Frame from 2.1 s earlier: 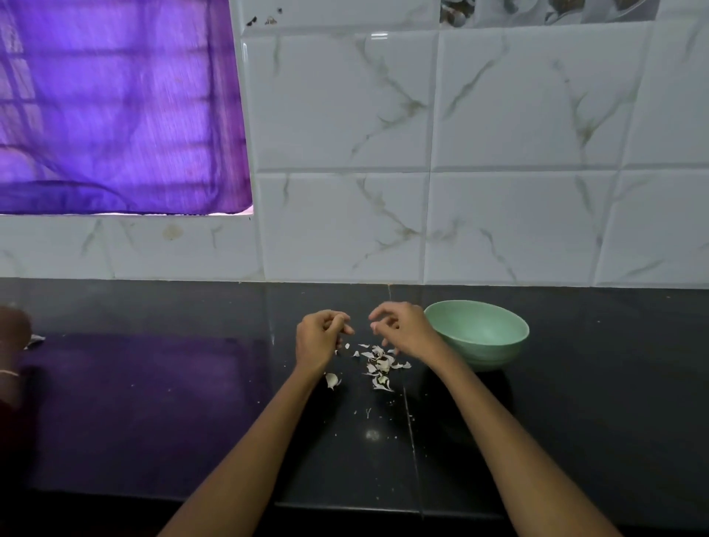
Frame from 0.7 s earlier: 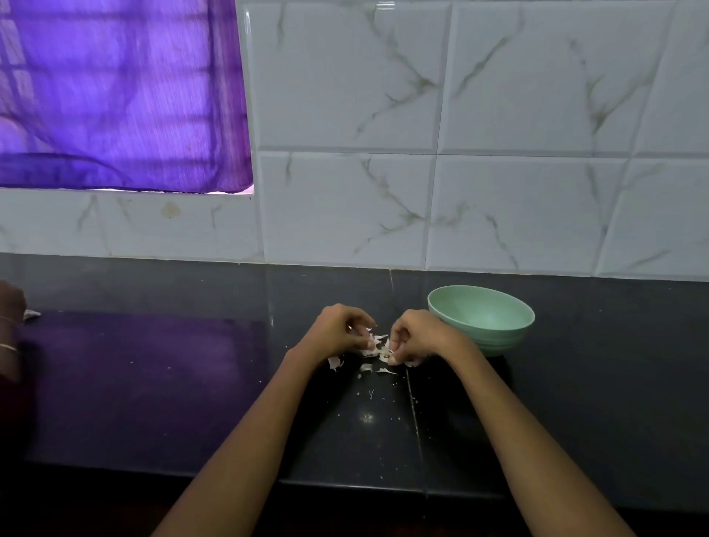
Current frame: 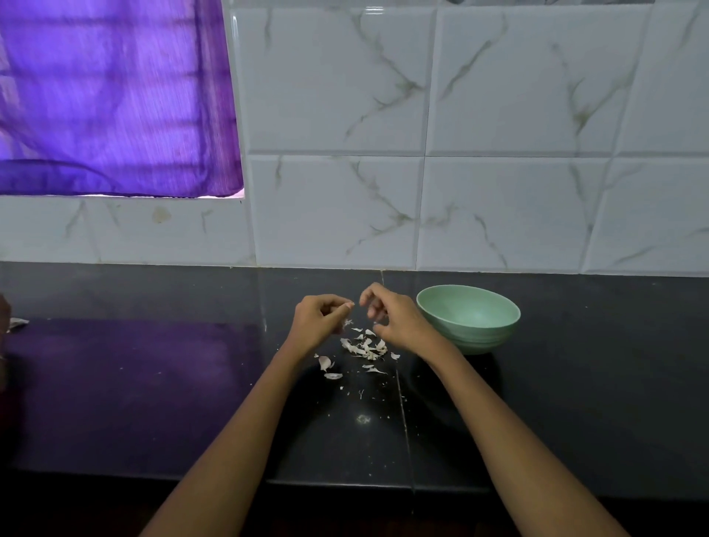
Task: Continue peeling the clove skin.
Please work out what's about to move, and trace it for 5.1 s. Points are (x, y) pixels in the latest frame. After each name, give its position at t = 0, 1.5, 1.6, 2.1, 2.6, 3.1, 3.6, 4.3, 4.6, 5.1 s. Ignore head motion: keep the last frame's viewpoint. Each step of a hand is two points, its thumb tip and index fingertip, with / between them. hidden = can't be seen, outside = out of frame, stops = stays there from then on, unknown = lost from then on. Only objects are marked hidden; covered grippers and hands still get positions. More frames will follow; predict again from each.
garlic clove: (325, 362) (322, 359) (328, 345) (362, 308) (365, 310) (358, 309) (367, 307) (352, 306) (346, 306) (335, 305)
left hand: (346, 304)/(352, 308) (327, 295)/(322, 293) (325, 296)/(324, 295) (356, 309)/(364, 306) (361, 311)/(365, 308) (353, 310)/(360, 307) (342, 310)/(345, 310) (328, 302)/(319, 328) (322, 301)/(319, 299) (336, 307)/(344, 296)
right hand: (380, 326)/(362, 311) (320, 366)/(323, 360) (325, 349)/(326, 345) (356, 308)/(364, 311) (364, 309)/(368, 313) (363, 305)/(366, 307) (365, 310)/(359, 300) (350, 331)/(343, 333) (344, 356)/(340, 360) (334, 308)/(337, 303)

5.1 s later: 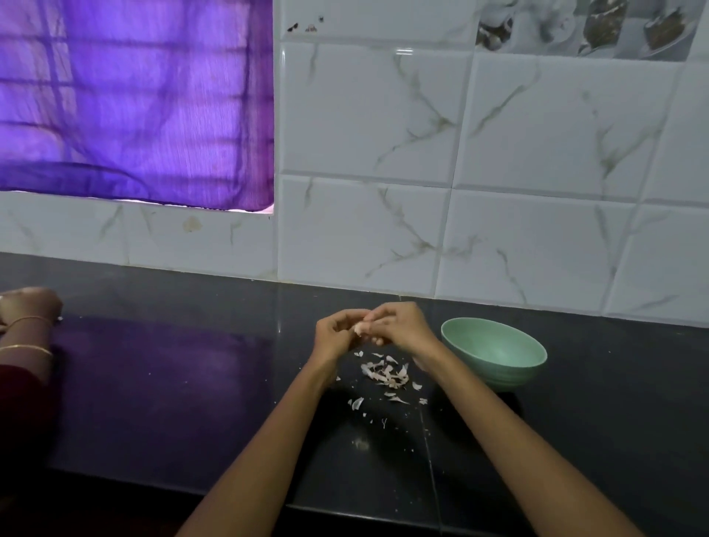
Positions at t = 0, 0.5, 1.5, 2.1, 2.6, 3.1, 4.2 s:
garlic clove: (360, 329) (377, 324) (379, 335) (365, 322) (380, 337) stops
left hand: (361, 330)/(370, 320) (374, 327)/(381, 325) (379, 337)/(382, 342) (362, 323)/(371, 324) (377, 336)/(377, 335) (378, 343)/(377, 333) (367, 335)/(379, 336)
right hand: (361, 332)/(364, 327) (379, 319)/(379, 331) (379, 335)/(383, 335) (390, 332)/(378, 323) (382, 323)/(382, 332) (383, 331)/(378, 339) (379, 332)/(381, 344)

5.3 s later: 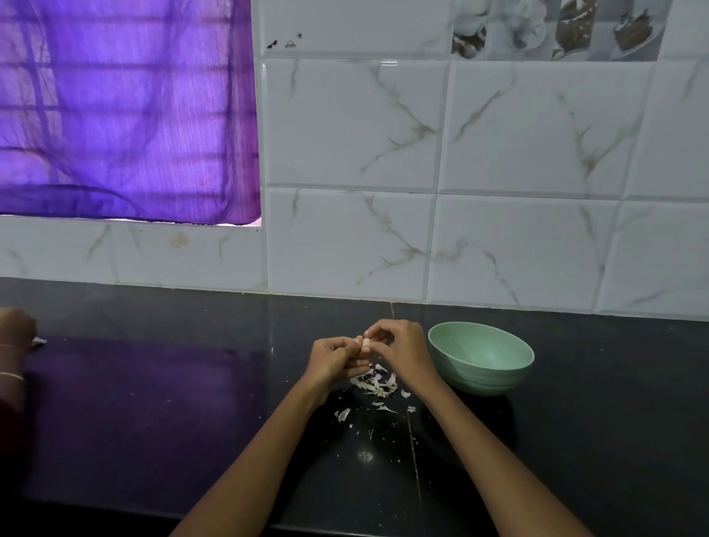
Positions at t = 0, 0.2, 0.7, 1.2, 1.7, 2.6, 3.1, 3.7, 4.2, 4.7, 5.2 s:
garlic clove: (366, 345) (366, 342) (365, 337) (349, 329) (363, 337) (367, 336) (355, 332) (340, 330) (344, 332) stops
left hand: (363, 339)/(371, 349) (364, 337)/(371, 348) (360, 339)/(367, 340) (345, 332)/(352, 330) (358, 338)/(362, 334) (364, 340)/(372, 334) (355, 334)/(364, 326) (339, 331)/(349, 325) (339, 329)/(344, 325) (349, 330)/(352, 327) (345, 331)/(353, 329)
right hand: (365, 347)/(365, 340) (365, 345)/(369, 339) (359, 346)/(365, 348) (368, 347)/(364, 328) (366, 337)/(364, 323) (372, 339)/(371, 339) (370, 351)/(366, 350) (384, 326)/(393, 332) (366, 361)/(371, 314) (378, 339)/(378, 334) (368, 334)/(366, 316)

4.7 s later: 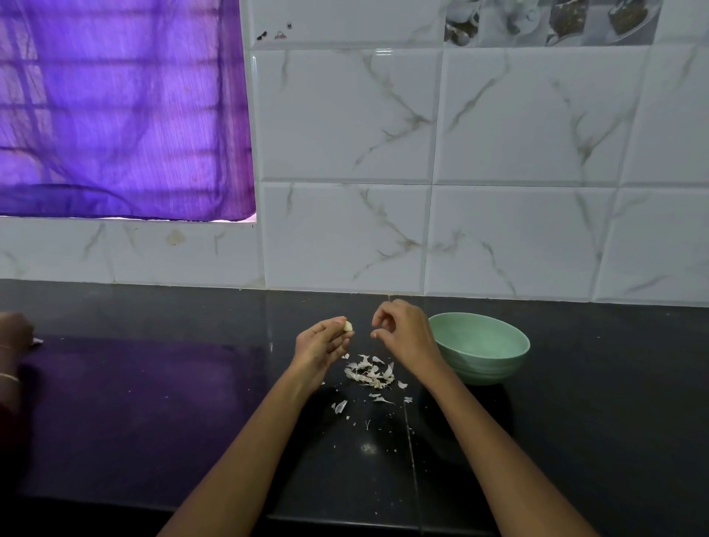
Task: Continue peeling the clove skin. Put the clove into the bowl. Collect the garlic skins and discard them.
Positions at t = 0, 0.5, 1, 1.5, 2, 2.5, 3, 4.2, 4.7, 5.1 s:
garlic clove: (348, 327) (345, 326) (355, 333) (330, 313) (332, 312) (374, 333) (460, 302) hidden hidden hidden
left hand: (345, 323)/(348, 320) (341, 324)/(349, 322) (351, 319)/(362, 332) (329, 310)/(333, 318) (331, 310)/(333, 316) (366, 335)/(367, 335) (444, 331)/(420, 348) (352, 384)/(363, 377) (335, 359)/(355, 353) (350, 363)/(354, 352)
right hand: (374, 332)/(373, 326) (364, 327)/(361, 309) (358, 334)/(356, 333) (368, 327)/(363, 304) (373, 312)/(384, 318) (370, 340)/(368, 332) (460, 300)/(460, 298) (400, 360)/(387, 348) (404, 356)/(383, 355) (390, 362)/(384, 358)

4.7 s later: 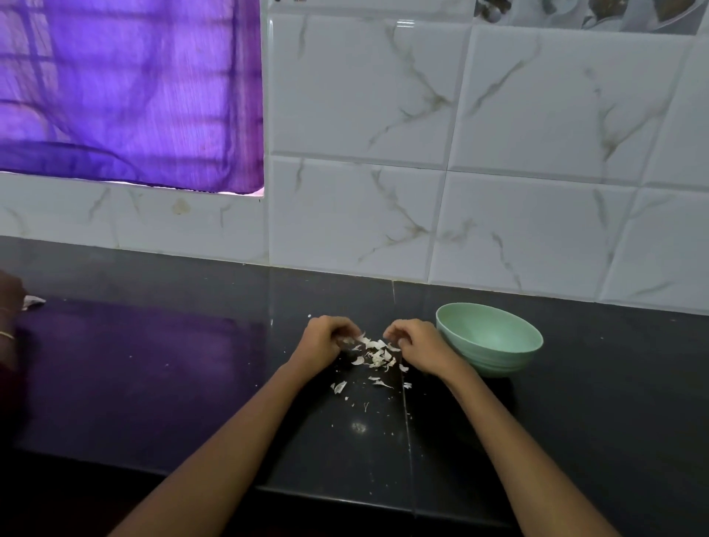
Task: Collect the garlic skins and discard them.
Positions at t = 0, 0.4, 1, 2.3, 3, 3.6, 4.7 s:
pile of garlic skins: (376, 354) (382, 358) (378, 361) (378, 361) (376, 368) (372, 402) (370, 403)
left hand: (336, 340)/(356, 335) (351, 345)/(356, 334) (348, 329)/(352, 338) (355, 304)/(346, 326) (367, 344)/(361, 340) (359, 343)/(374, 342) (375, 358)/(377, 351)
right hand: (406, 342)/(385, 340) (391, 346)/(385, 343) (387, 325)/(396, 338) (391, 349)/(380, 324) (384, 356)/(366, 367) (403, 370)/(388, 363) (386, 372)/(388, 369)

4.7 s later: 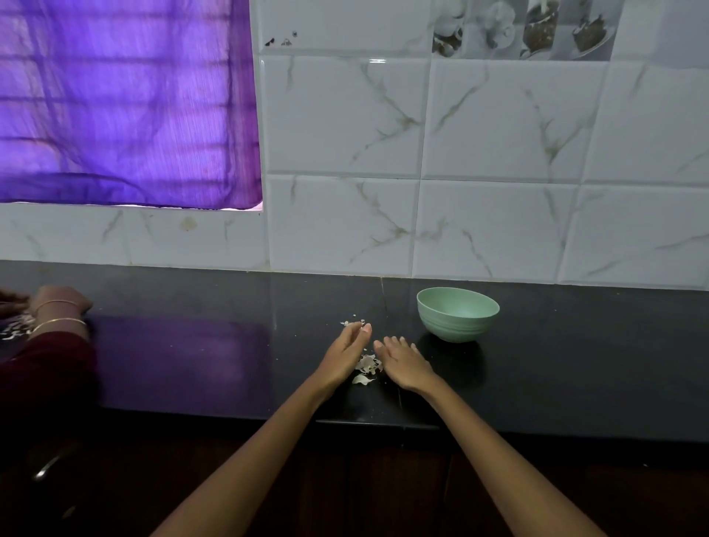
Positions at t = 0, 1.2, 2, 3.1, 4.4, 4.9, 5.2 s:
pile of garlic skins: (368, 368) (365, 386) (358, 415) (356, 450) hidden outside hidden
left hand: (369, 328)/(371, 326) (313, 352)/(342, 360) (353, 440)/(400, 460) (352, 440)/(396, 455) unknown
right hand: (378, 341)/(381, 342) (379, 342)/(360, 348) (364, 366)/(337, 405) (358, 375)/(329, 423) outside outside outside

